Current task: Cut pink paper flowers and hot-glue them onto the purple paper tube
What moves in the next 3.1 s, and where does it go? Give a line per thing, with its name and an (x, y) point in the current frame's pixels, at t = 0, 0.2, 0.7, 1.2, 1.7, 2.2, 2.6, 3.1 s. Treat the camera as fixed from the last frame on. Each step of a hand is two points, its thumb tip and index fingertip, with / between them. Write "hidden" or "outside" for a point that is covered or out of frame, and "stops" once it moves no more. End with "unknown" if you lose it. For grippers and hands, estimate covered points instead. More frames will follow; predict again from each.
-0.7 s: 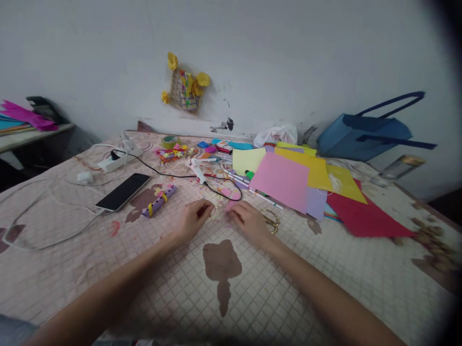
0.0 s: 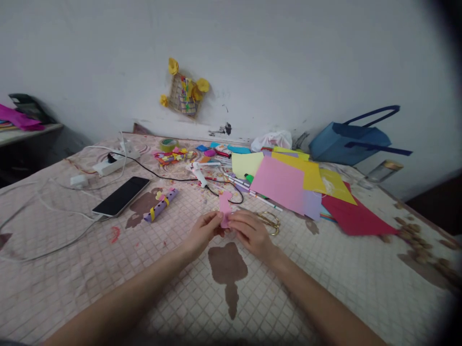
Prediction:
small pink paper strip: (225, 210) (223, 212) (231, 213) (233, 211) (233, 216) (236, 215) (241, 210) (236, 215)
left hand: (224, 215)/(228, 223) (226, 218)/(226, 224) (226, 222)/(225, 215) (229, 229)/(231, 227) (231, 234)/(234, 229) (233, 232)/(237, 229) (239, 223)/(237, 228) (236, 227)/(231, 232)
right hand: (238, 229)/(229, 227) (238, 227)/(229, 215) (239, 223)/(229, 210) (242, 218)/(235, 207) (237, 219)/(238, 223) (242, 218)/(241, 224) (240, 216)/(239, 221) (237, 221)/(236, 225)

